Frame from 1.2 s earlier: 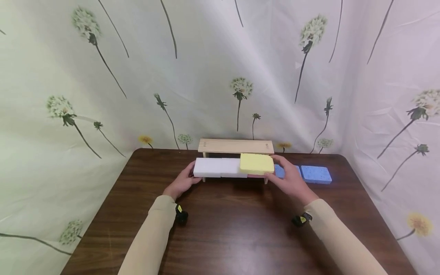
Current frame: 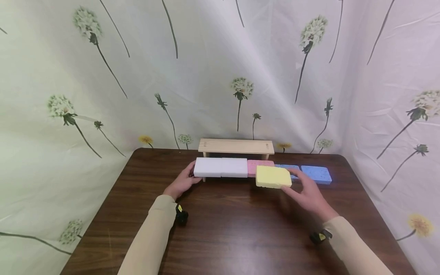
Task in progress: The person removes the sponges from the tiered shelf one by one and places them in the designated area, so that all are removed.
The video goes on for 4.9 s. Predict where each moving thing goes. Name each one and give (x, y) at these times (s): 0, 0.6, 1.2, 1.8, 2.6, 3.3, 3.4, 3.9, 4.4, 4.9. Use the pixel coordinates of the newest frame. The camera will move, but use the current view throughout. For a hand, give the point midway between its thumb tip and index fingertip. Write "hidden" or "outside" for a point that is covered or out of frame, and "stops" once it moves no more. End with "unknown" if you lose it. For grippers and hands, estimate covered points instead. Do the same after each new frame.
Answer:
yellow sponge: (273, 176) (281, 182) (287, 187) (291, 190) (292, 189) (291, 190) (291, 190) (292, 189) (292, 189) (289, 193)
right hand: (274, 178) (283, 183) (288, 187) (292, 190) stops

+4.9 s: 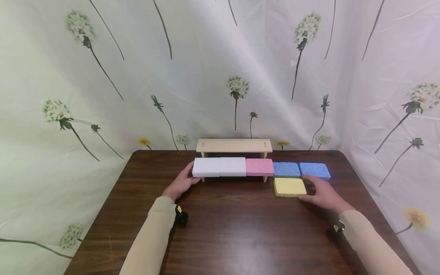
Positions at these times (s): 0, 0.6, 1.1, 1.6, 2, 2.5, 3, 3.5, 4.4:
pink sponge: (260, 167) (260, 167) (260, 167) (260, 167) (260, 166) (260, 167) (262, 168) (265, 169) (275, 175)
right hand: (291, 186) (279, 174) (265, 170) (259, 168) (259, 167) (259, 168) (261, 169) (264, 170) (274, 174)

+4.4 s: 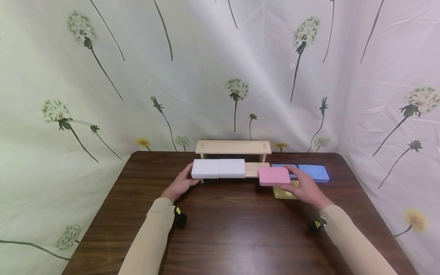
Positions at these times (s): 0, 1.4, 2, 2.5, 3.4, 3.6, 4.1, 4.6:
pink sponge: (274, 176) (294, 185) (304, 186) (314, 187) (321, 188) stops
right hand: (273, 176) (293, 184) (303, 185) (313, 186) (320, 188) (320, 188) (320, 190) (318, 192)

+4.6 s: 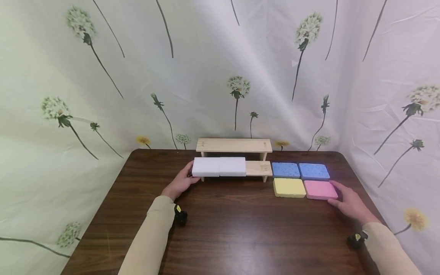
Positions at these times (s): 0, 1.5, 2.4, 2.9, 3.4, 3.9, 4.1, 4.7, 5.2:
right hand: (319, 191) (318, 190) (318, 190) (318, 184) (284, 171) (259, 172) (255, 172) (243, 171) (240, 170)

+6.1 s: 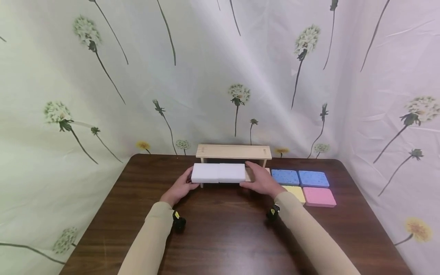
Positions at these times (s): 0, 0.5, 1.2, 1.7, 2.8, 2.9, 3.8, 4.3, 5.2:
white sponge: (232, 173) (233, 173) (233, 173) (239, 174) (257, 182) (259, 182) (275, 191) (282, 197) (291, 207)
right hand: (234, 172) (233, 172) (233, 172) (239, 174) (257, 181) (259, 182) (274, 191) (281, 197) (291, 206)

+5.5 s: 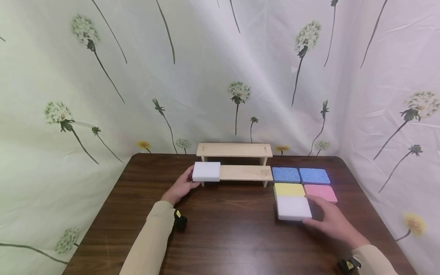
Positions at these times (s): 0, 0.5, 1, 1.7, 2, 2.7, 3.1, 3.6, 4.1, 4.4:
right hand: (294, 207) (294, 209) (295, 211) (295, 211) (295, 212) (297, 203) (283, 195) (256, 184) (232, 177) (224, 173)

